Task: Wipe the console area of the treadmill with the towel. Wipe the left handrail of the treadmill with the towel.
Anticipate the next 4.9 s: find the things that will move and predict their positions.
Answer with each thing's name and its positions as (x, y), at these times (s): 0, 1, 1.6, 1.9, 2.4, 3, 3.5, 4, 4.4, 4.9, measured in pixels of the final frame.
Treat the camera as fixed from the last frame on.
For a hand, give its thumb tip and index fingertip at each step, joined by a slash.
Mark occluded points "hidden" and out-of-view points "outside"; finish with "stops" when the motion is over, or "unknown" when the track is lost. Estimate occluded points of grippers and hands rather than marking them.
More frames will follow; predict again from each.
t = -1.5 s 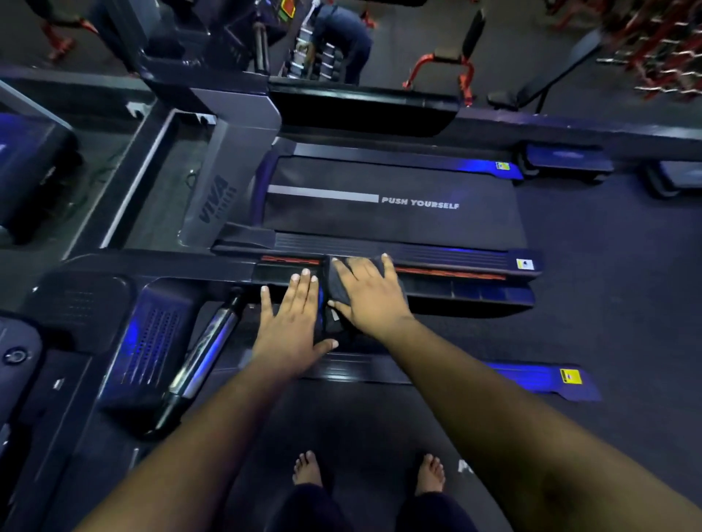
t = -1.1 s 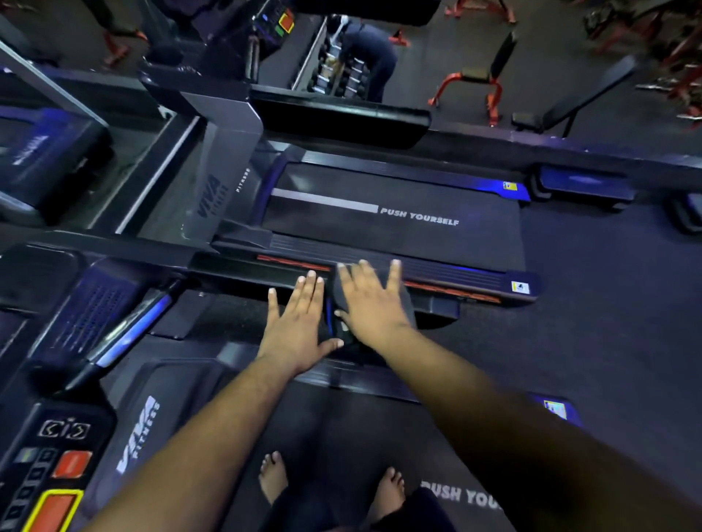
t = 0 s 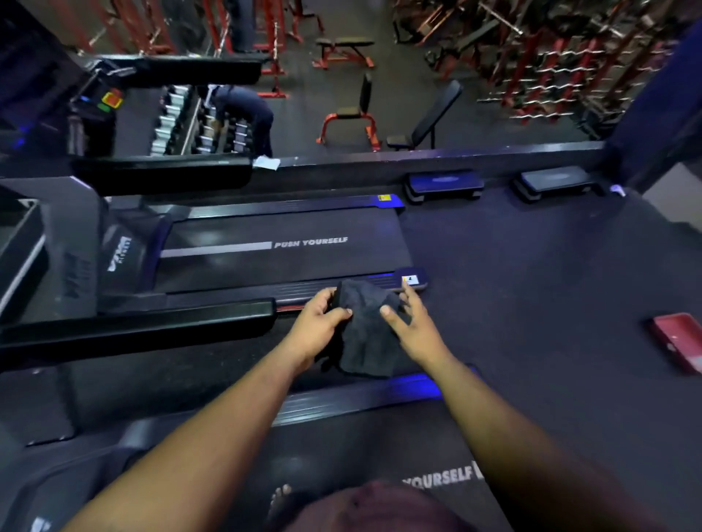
dark gray towel: (367, 328) (699, 271) (622, 236) (617, 245) (528, 226) (424, 234) (374, 232) (311, 259) (257, 292) (246, 284)
left hand: (353, 315)/(358, 299) (694, 249)/(677, 242) (615, 224)/(606, 222) (610, 228)/(606, 227) (513, 222)/(512, 228) (417, 232)/(414, 236) (376, 227)/(380, 240) (307, 256)/(302, 259) (277, 300)/(270, 312) (244, 278)/(222, 313)
right hand: (382, 312)/(400, 289) outside (640, 223)/(638, 223) (630, 232)/(629, 229) (529, 209)/(523, 204) (414, 213)/(411, 214) (351, 219)/(347, 217) (305, 242)/(276, 252) (274, 291)/(233, 297) (265, 285)/(227, 295)

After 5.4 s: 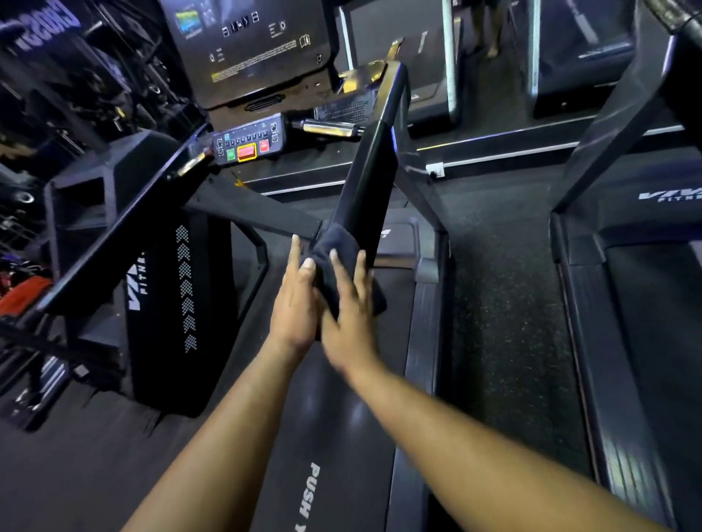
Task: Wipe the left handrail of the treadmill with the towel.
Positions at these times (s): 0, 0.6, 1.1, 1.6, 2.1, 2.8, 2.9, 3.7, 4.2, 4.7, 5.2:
dark gray towel: (343, 272) (348, 279) (344, 231) (347, 213) (379, 227) (341, 237) (341, 236) (374, 169) (386, 191) (372, 162) (365, 151)
left hand: (312, 259)/(300, 239) (326, 262)/(315, 238) (335, 264)/(316, 236) (336, 262)/(306, 236) (334, 264)/(306, 240) (338, 264)/(308, 237) (340, 266)/(309, 237) (377, 212)/(346, 189) (376, 211)/(346, 187) (383, 190)/(352, 172) (383, 181)/(352, 165)
right hand: (314, 289)/(334, 253) (356, 273)/(364, 256) (332, 226)/(347, 197) (338, 207)/(354, 182) (372, 218)/(385, 212) (335, 253)/(351, 219) (332, 249)/(350, 217) (369, 175)/(379, 161) (374, 197)/(388, 188) (359, 169)/(370, 147) (357, 146)/(356, 137)

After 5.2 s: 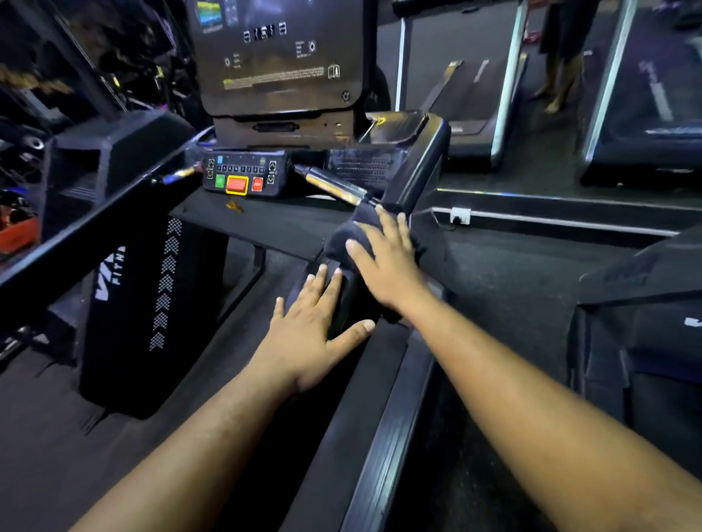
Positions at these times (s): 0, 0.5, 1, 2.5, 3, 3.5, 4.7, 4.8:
dark gray towel: (365, 241) (374, 221) (364, 242) (306, 426) (340, 382) (368, 330) (275, 420) (254, 454)
left hand: (368, 324)/(339, 270) (368, 316)/(339, 265) (365, 313)/(326, 260) (238, 516)/(237, 409) (259, 528)/(249, 407) (309, 479)/(281, 366) (221, 487)/(211, 389) outside/(210, 421)
right hand: (355, 236)/(360, 219) (368, 225)/(373, 206) (362, 239)/(368, 219) (315, 414)/(345, 379) (338, 383)/(362, 355) (366, 330)/(386, 312) (240, 433)/(257, 382) (214, 481)/(237, 411)

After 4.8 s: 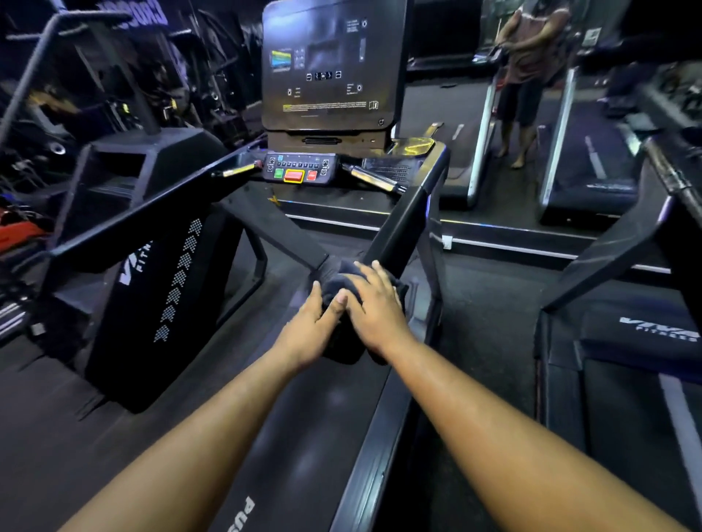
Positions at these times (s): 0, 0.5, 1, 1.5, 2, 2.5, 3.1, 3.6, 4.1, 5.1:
dark gray towel: (358, 292) (373, 382) (619, 462) outside outside outside outside outside outside outside
left hand: (348, 296)/(320, 285) (366, 347)/(366, 338) (619, 396)/(619, 380) outside (693, 320)/outside (666, 311)/outside (673, 307)/outside (672, 295)/outside (657, 301)/outside (657, 262)/outside
right hand: (343, 294)/(341, 277) (395, 365)/(392, 321) (673, 400)/(693, 391) outside outside outside outside outside outside outside

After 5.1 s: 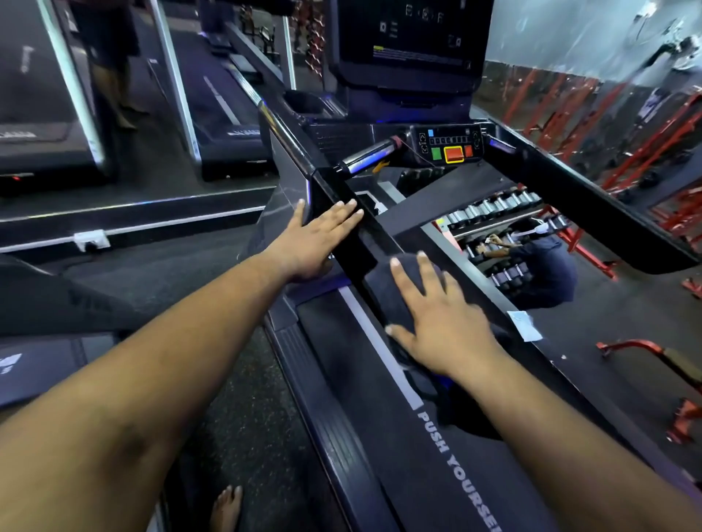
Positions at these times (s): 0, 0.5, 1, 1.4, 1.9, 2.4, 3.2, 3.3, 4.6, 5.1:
dark gray towel: (417, 307) (385, 264) (361, 243) (337, 209) (328, 196) (331, 194) (321, 180) (325, 189) (370, 238) (428, 333)
left hand: (324, 262)/(358, 209) (307, 224)/(334, 177) (294, 227)/(319, 175) (283, 200)/(302, 145) (288, 176)/(321, 131) (299, 182)/(350, 157) (292, 162)/(348, 157) (290, 159)/(347, 158) (290, 168)/(366, 181) (294, 177)/(367, 185)
right hand: (389, 322)/(397, 258) (360, 292)/(358, 231) (338, 264)/(330, 212) (310, 215)/(311, 163) (303, 190)/(318, 143) (311, 183)/(344, 154) (311, 171)/(339, 176) (329, 180)/(352, 195) (379, 220)/(400, 232) (442, 311)/(467, 353)

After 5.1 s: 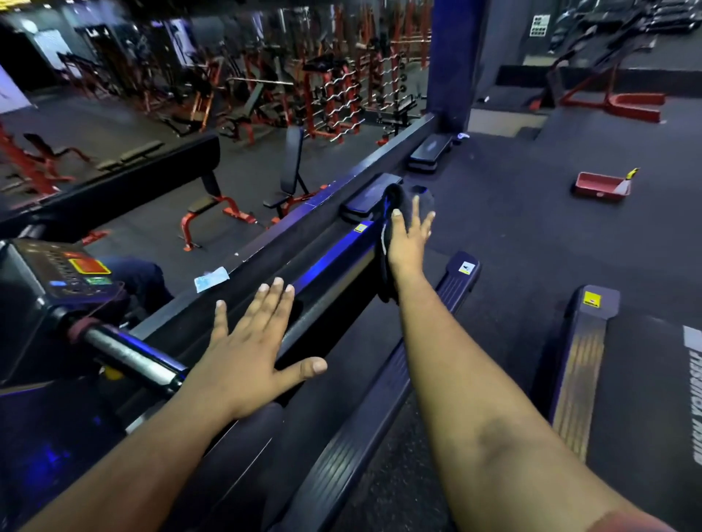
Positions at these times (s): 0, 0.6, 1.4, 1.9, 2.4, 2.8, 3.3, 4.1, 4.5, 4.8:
dark gray towel: (401, 230) (266, 365) outside outside outside outside outside outside outside outside
left hand: (322, 362)/(288, 283) (245, 465)/(187, 351) outside outside outside outside outside outside outside outside
right hand: (392, 216)/(411, 204) (237, 385)/(249, 342) outside outside outside outside outside outside outside outside

